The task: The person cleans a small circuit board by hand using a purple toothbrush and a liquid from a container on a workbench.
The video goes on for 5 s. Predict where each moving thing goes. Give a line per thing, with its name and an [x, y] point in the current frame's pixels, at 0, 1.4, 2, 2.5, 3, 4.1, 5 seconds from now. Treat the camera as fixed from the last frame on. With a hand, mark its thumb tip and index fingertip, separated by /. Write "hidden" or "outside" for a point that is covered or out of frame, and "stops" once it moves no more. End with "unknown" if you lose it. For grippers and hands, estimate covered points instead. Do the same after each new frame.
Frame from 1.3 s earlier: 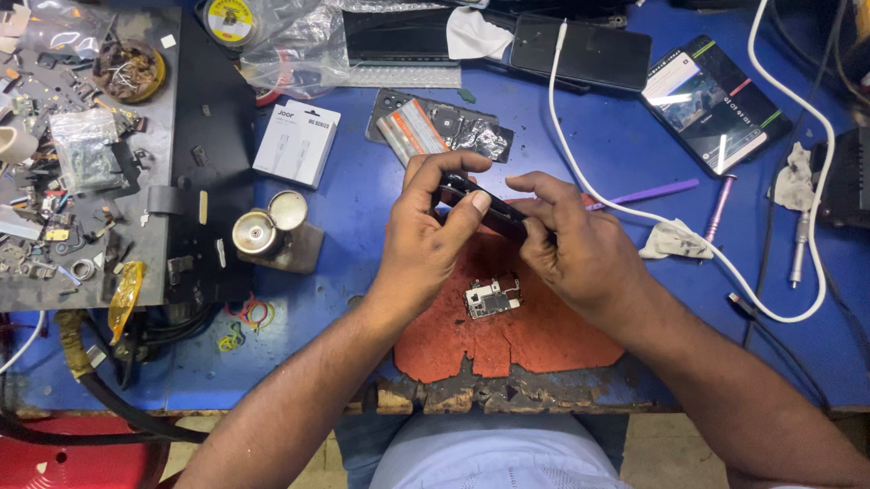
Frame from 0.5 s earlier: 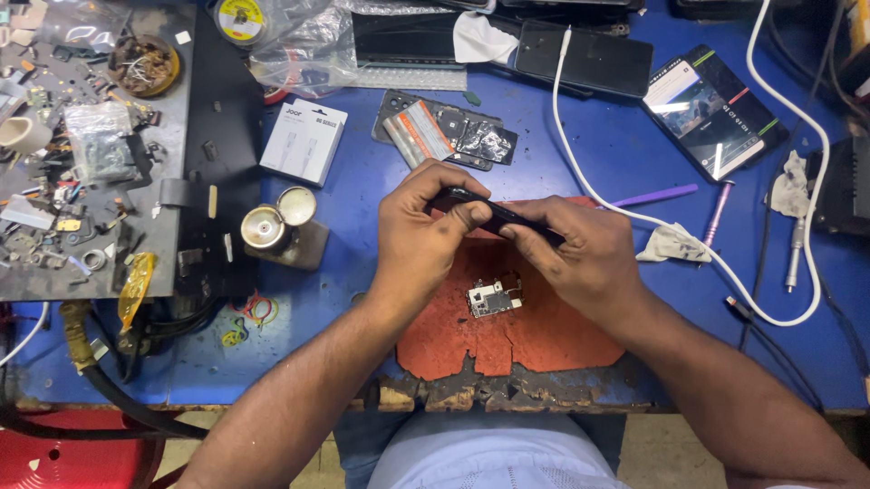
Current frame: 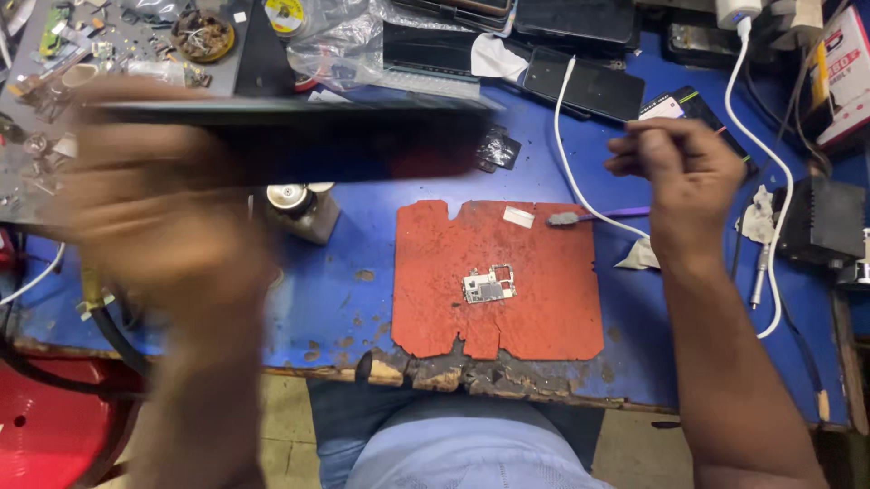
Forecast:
purple toothbrush: [614, 215] [609, 212] [580, 254] [574, 264] [561, 250] stops
left hand: [223, 160]/[238, 148] [183, 250]/[181, 227] [171, 289]/[163, 262] [133, 328]/[120, 294] unknown
right hand: [659, 126]/[639, 124] [592, 219]/[579, 200] [557, 268]/[553, 256] [545, 295]/[545, 291] [533, 284]/[532, 282] [557, 288]/[543, 283] [547, 289]/[542, 286]

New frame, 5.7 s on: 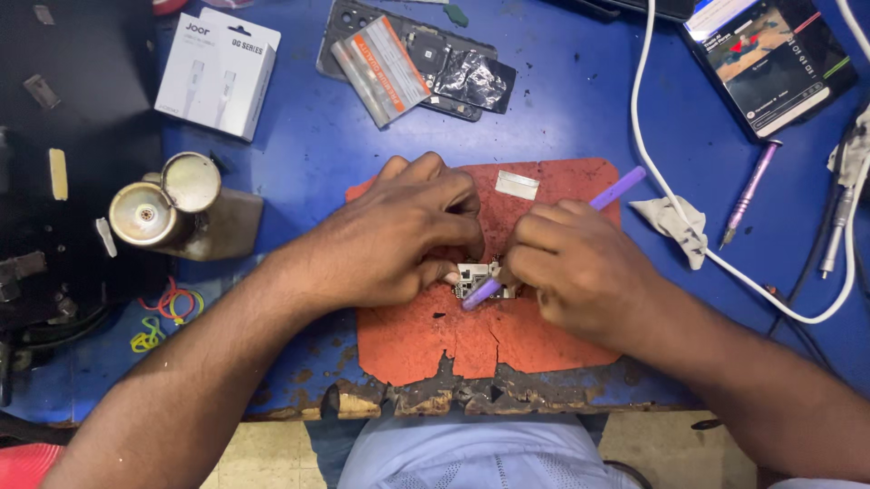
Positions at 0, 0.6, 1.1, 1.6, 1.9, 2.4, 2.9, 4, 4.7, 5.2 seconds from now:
purple toothbrush: [553, 239] [555, 232] [746, 15] [635, 171] [577, 242] [571, 250] [561, 257] [585, 242] [577, 245] [559, 241]
right hand: [532, 267]/[530, 272] [548, 251]/[529, 248] [774, 34]/[777, 20] [625, 175]/[622, 160] [551, 269]/[537, 267] [534, 270]/[527, 264] [536, 277]/[528, 276] [538, 282]/[539, 274] [551, 268]/[546, 268] [541, 270]/[522, 265]

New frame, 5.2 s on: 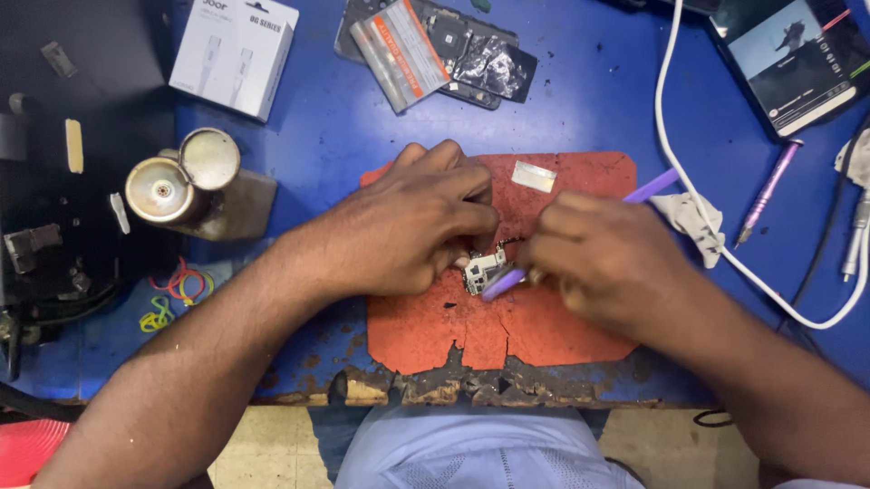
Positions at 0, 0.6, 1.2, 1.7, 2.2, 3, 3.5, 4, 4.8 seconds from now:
purple toothbrush: [580, 234] [584, 223] [592, 216] [600, 226] [610, 226] [593, 225] [602, 223] [595, 220] [601, 203]
right hand: [560, 263]/[541, 256] [554, 259]/[546, 257] [558, 249]/[553, 248] [563, 258]/[558, 255] [563, 260]/[561, 257] [559, 256]/[555, 253] [560, 261]/[551, 256] [557, 262]/[550, 258] [568, 256]/[561, 249]

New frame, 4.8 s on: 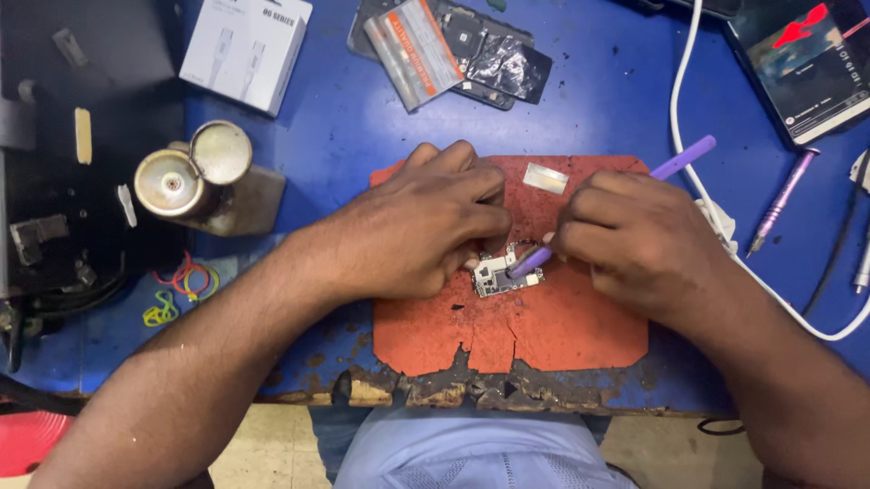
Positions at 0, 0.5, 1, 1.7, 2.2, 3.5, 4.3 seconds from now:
purple toothbrush: [612, 208] [608, 211] [603, 204] [581, 227] [577, 226] [567, 219] [564, 213]
left hand: [463, 258]/[489, 248] [472, 281]/[496, 238] [468, 293]/[502, 241] [460, 282]/[508, 242] [460, 281]/[505, 247] [473, 251]/[491, 236] [462, 242]/[486, 235]
right hand: [577, 261]/[570, 253] [579, 258]/[567, 256] [562, 247]/[562, 249] [561, 261]/[554, 268] [555, 264]/[546, 267] [541, 254]/[534, 257] [529, 258]/[527, 256]

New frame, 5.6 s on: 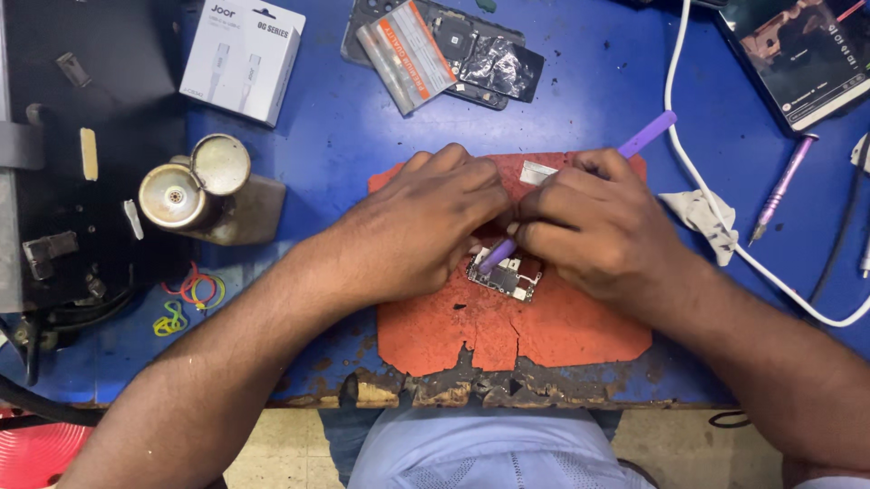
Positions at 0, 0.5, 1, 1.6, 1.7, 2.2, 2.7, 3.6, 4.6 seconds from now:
purple toothbrush: [576, 194] [583, 189] [579, 186] [613, 185] [616, 188] [587, 215] [584, 212] [574, 218] [626, 185]
small circuit board: [504, 272] [505, 272] [504, 269] [506, 274] [508, 273] [504, 248] stops
left hand: [465, 243]/[506, 207] [462, 245]/[491, 234] [461, 246]/[494, 237] [460, 248]/[509, 245] [456, 255]/[508, 248] [466, 267]/[489, 233] [461, 257]/[482, 239] stops
right hand: [529, 247]/[520, 241] [534, 237]/[530, 237] [547, 243]/[539, 239] [569, 222]/[562, 228] [582, 210]/[576, 219] [567, 232]/[561, 242] [567, 242]/[554, 242] [559, 252]/[549, 249] [582, 224]/[580, 224]

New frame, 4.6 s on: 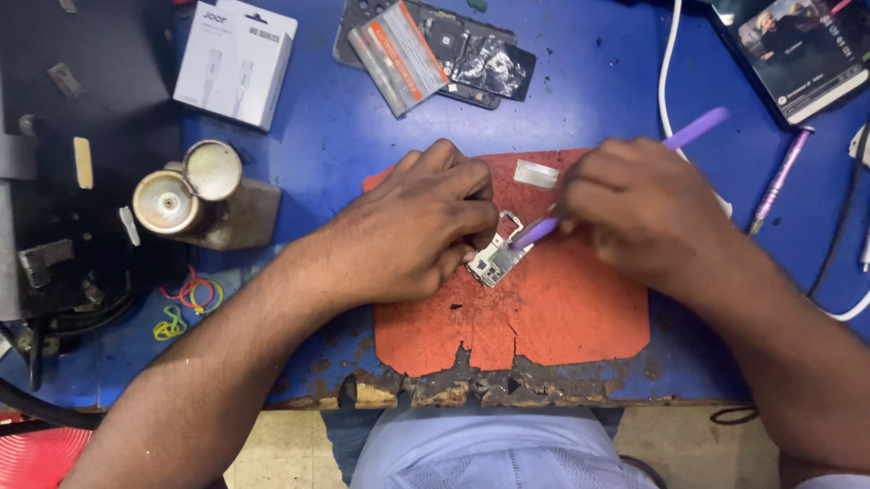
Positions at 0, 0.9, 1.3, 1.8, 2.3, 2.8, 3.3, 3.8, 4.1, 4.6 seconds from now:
purple toothbrush: [617, 181] [683, 179] [584, 257] [579, 281] [573, 275] [584, 277] [589, 269] [589, 265] [611, 249] [719, 118]
crumpled white tissue: [722, 206] [575, 214] [531, 216] [535, 233] [531, 232] [538, 231] [536, 226] [537, 224] [549, 220] [648, 167]
right hand: [575, 221]/[573, 221] [612, 221]/[621, 195] [508, 293]/[502, 259] [537, 307]/[517, 282] [542, 305]/[519, 280] [557, 307]/[518, 279] [549, 297]/[525, 269] [560, 294]/[525, 268] [576, 275]/[552, 253] [688, 109]/[701, 92]

